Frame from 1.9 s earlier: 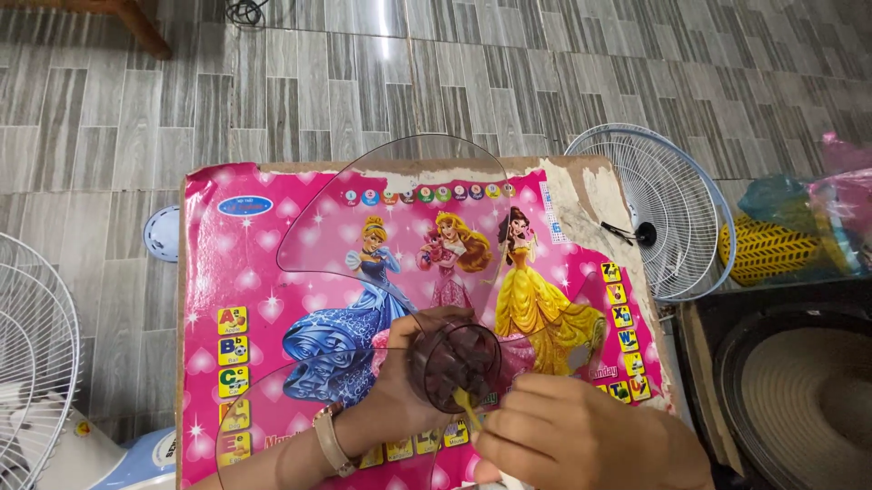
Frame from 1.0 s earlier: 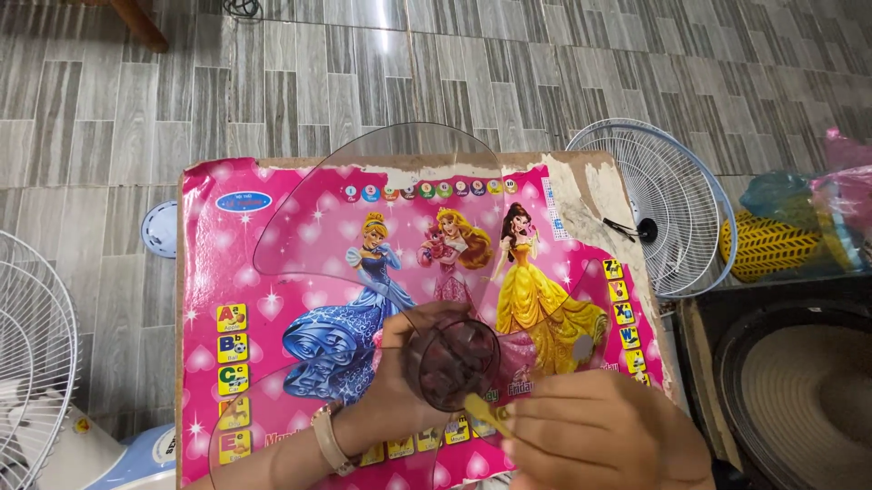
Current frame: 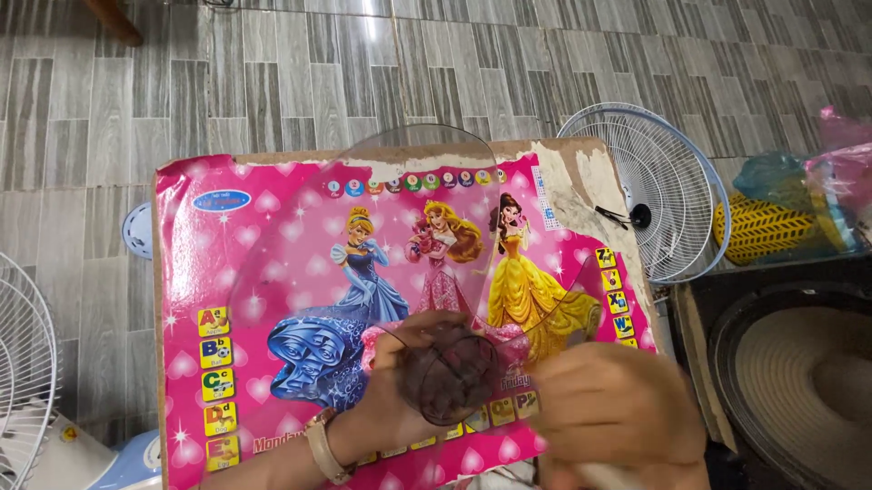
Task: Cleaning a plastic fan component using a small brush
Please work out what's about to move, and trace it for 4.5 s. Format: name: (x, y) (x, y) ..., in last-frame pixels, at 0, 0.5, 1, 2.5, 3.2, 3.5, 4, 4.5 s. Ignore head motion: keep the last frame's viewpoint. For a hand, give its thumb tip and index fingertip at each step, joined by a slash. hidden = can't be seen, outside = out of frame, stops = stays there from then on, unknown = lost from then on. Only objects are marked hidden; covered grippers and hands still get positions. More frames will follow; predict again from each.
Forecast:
translucent gray plastic fan blade: (451, 374) (447, 375) (439, 358) (458, 386) (459, 379) (457, 380) (455, 377) (445, 373)
small yellow and white brush: (572, 452) (573, 440) hidden (510, 449) (481, 454) (503, 454) (481, 451) (528, 444)
left hand: (478, 402)/(427, 338) (472, 409)/(410, 341) (469, 398)/(406, 324) (476, 417)/(425, 351) (477, 422)/(439, 347) (474, 421)/(427, 346) (478, 422)/(435, 346) (472, 408)/(413, 342)
right hand: (539, 454)/(566, 455) (533, 487)/(546, 429) outside (505, 463)/(528, 468) (525, 458)/(529, 458) (494, 478)/(482, 454) (465, 452)/(485, 466) outside/(524, 458)

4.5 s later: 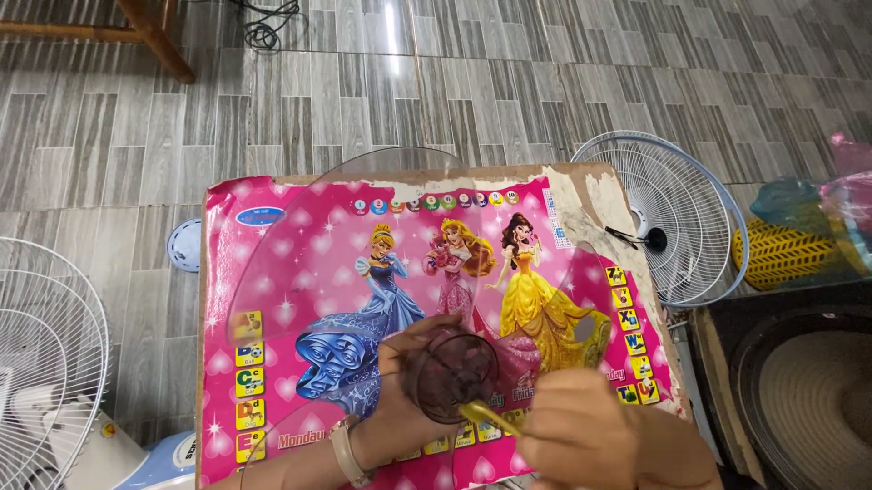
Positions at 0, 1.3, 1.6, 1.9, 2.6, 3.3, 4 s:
translucent gray plastic fan blade: (454, 377) (442, 356) (453, 363) (453, 362) (460, 360) (455, 363) (455, 377)
small yellow and white brush: (529, 438) (558, 443) (527, 437) (562, 452) (497, 429) (611, 397) (493, 475)
left hand: (481, 412)/(424, 347) (476, 394)/(419, 313) (483, 408)/(427, 316) (487, 406)/(437, 313) (487, 411)/(448, 314) (482, 413)/(436, 319) (475, 415)/(426, 337)
right hand: (520, 480)/(527, 453) (539, 479)/(558, 450) (476, 448)/(523, 443) (521, 465)/(532, 446) (464, 461)/(483, 422) (588, 447)/(579, 405) (540, 468)/(505, 466)

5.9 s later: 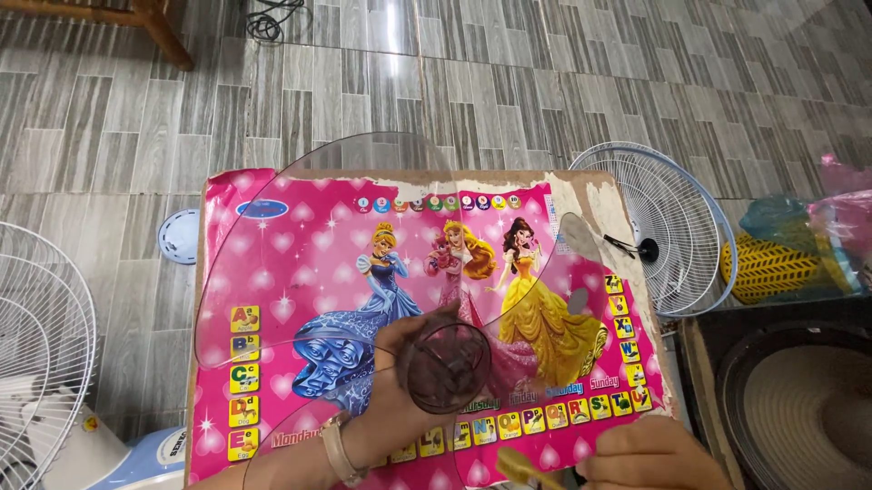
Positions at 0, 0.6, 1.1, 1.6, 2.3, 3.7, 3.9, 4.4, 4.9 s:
small yellow and white brush: (552, 485) (550, 458) (571, 408) (575, 400) (574, 401) (557, 418) (552, 414) (615, 461) (565, 458)
left hand: (477, 401)/(423, 323) (477, 405)/(426, 325) (484, 404)/(434, 321) (485, 411)/(436, 322) (483, 417)/(432, 327) (481, 410)/(427, 317) (482, 412)/(425, 318) (474, 398)/(418, 311) (471, 391)/(414, 308)
right hand: (606, 485)/(601, 482) (556, 484)/(557, 464) (571, 456)/(579, 413) (559, 441)/(577, 405) (570, 453)/(579, 413) (551, 441)/(551, 423) (544, 449)/(549, 418) (632, 480)/(627, 467) (600, 470)/(591, 443)

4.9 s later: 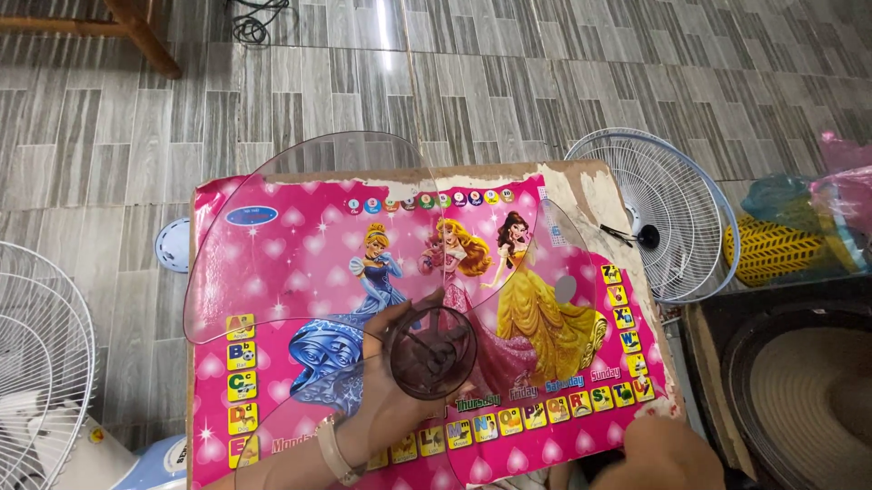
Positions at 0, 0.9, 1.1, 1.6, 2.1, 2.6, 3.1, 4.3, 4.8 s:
translucent gray plastic fan blade: (432, 351) (443, 367) (442, 368) (442, 371) (445, 375) (435, 363) (439, 369) (426, 320) (464, 339)
small yellow and white brush: (554, 454) (478, 450) (475, 447) (586, 391) (477, 459) (624, 457) (497, 449) (544, 468) (516, 427)
left hand: (465, 388)/(404, 307) (474, 414)/(429, 324) (480, 410)/(436, 330) (475, 409)/(422, 328) (474, 413)/(428, 335) (472, 408)/(412, 319) (472, 413)/(411, 332) (377, 335)/(425, 236) (474, 284)/(474, 280)
right hand: (604, 459)/(595, 432) (511, 465)/(488, 453) (497, 469)/(480, 455) (585, 401)/(555, 412) (475, 474)/(479, 468) outside/(587, 474) (497, 464)/(509, 465) (611, 480)/(586, 459) (521, 444)/(527, 424)

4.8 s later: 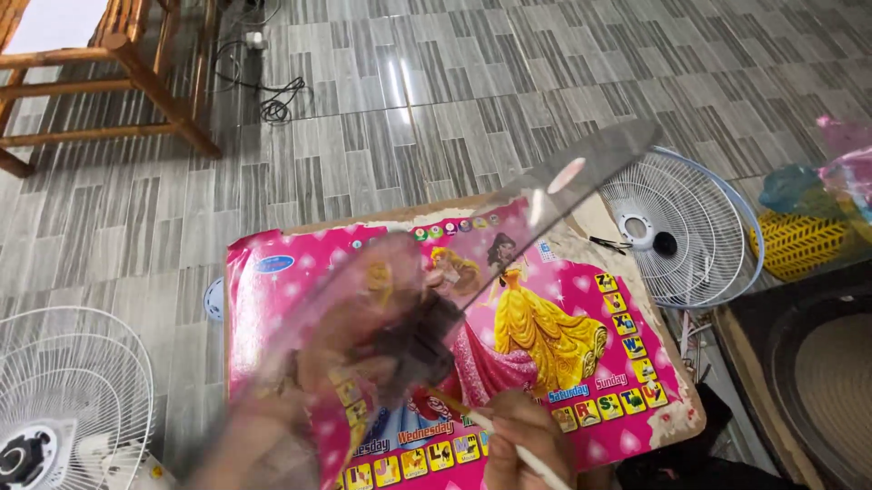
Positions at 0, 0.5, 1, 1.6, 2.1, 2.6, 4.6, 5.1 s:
translucent gray plastic fan blade: (416, 340) (421, 307) (406, 301) (427, 303) (426, 297) (433, 306) (397, 369) (412, 300)
small yellow and white brush: (493, 427) (494, 408) (497, 421) (495, 400) (509, 411) (505, 417) hidden (665, 380)
left hand: (418, 292)/(424, 290) (398, 318)/(427, 278) (390, 296)/(420, 241) (413, 290)/(444, 251) (411, 283)/(444, 236) (417, 292)/(452, 247) (395, 384)/(378, 290) (422, 305)/(374, 241)
right hand: (498, 443)/(502, 424) (500, 423)/(503, 410) (507, 435)/(509, 421) (503, 415)/(506, 402) (521, 425)/(521, 411) (526, 433)/(527, 417) unknown

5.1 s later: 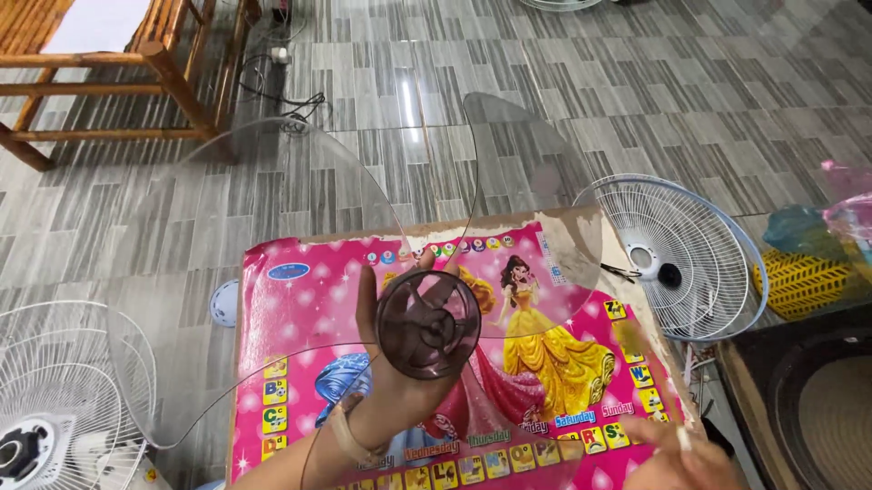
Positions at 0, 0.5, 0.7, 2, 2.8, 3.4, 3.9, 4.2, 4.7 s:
translucent gray plastic fan blade: (426, 324) (423, 326) (457, 348) (431, 370) (432, 378) (426, 387) (434, 394) (441, 398) (456, 407)
small yellow and white brush: (670, 415) (582, 396) (640, 374) (546, 350) (550, 358) (532, 439) (537, 411) (573, 378) (586, 420)
left hand: (436, 329)/(393, 264) (353, 296)/(411, 256) (435, 344)/(436, 297) (407, 338)/(448, 320) (408, 344)/(449, 325) (403, 349)/(449, 330) (402, 347)/(454, 330) (405, 351)/(458, 333) (422, 366)/(478, 368)
right hand: (678, 442)/(641, 429) (571, 410)/(581, 384) (622, 381)/(639, 364) (552, 349)/(543, 341) (558, 353)/(546, 354) (525, 487)/(525, 437) (505, 418)/(515, 412) (557, 384)/(552, 390) (554, 419)/(554, 428)

